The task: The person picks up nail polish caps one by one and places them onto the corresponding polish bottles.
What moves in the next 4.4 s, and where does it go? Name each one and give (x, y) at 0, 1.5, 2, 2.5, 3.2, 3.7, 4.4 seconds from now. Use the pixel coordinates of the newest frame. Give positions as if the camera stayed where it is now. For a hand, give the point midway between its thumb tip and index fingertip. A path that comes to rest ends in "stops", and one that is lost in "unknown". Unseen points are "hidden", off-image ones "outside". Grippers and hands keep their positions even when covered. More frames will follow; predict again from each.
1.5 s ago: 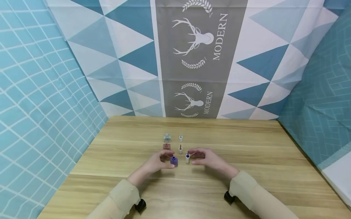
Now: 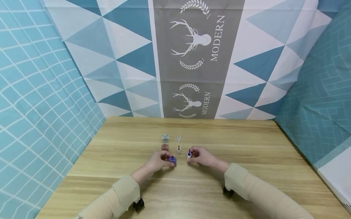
purple nail polish bottle: (173, 161) (178, 151) (185, 150) (191, 150) (195, 153) (197, 155) (197, 155)
white cap with purple brush: (189, 156) (212, 139) (218, 133) (219, 136) (218, 139) (218, 142) (215, 141)
left hand: (170, 163) (176, 153) (184, 152) (189, 152) (193, 154) (196, 156) (195, 157)
right hand: (185, 161) (208, 142) (215, 137) (216, 139) (217, 140) (215, 143) (212, 143)

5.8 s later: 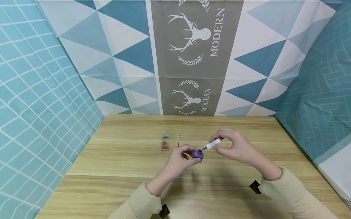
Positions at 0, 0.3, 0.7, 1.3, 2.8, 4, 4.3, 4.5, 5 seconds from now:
white cap with purple brush: (213, 144) (213, 144) (212, 145) (210, 147) (205, 147) stops
right hand: (209, 146) (208, 147) (208, 148) (206, 149) (200, 147) (200, 146) (199, 144) stops

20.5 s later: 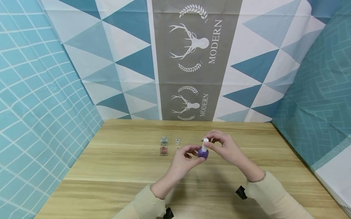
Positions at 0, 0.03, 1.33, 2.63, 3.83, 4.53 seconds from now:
purple nail polish bottle: (203, 154) (204, 154) (222, 137) (224, 142) stops
white cap with purple brush: (205, 145) (205, 144) (225, 129) (227, 135) stops
left hand: (201, 154) (201, 154) (163, 145) (160, 151) stops
right hand: (202, 144) (202, 143) (222, 126) (224, 134) (224, 134) (221, 130)

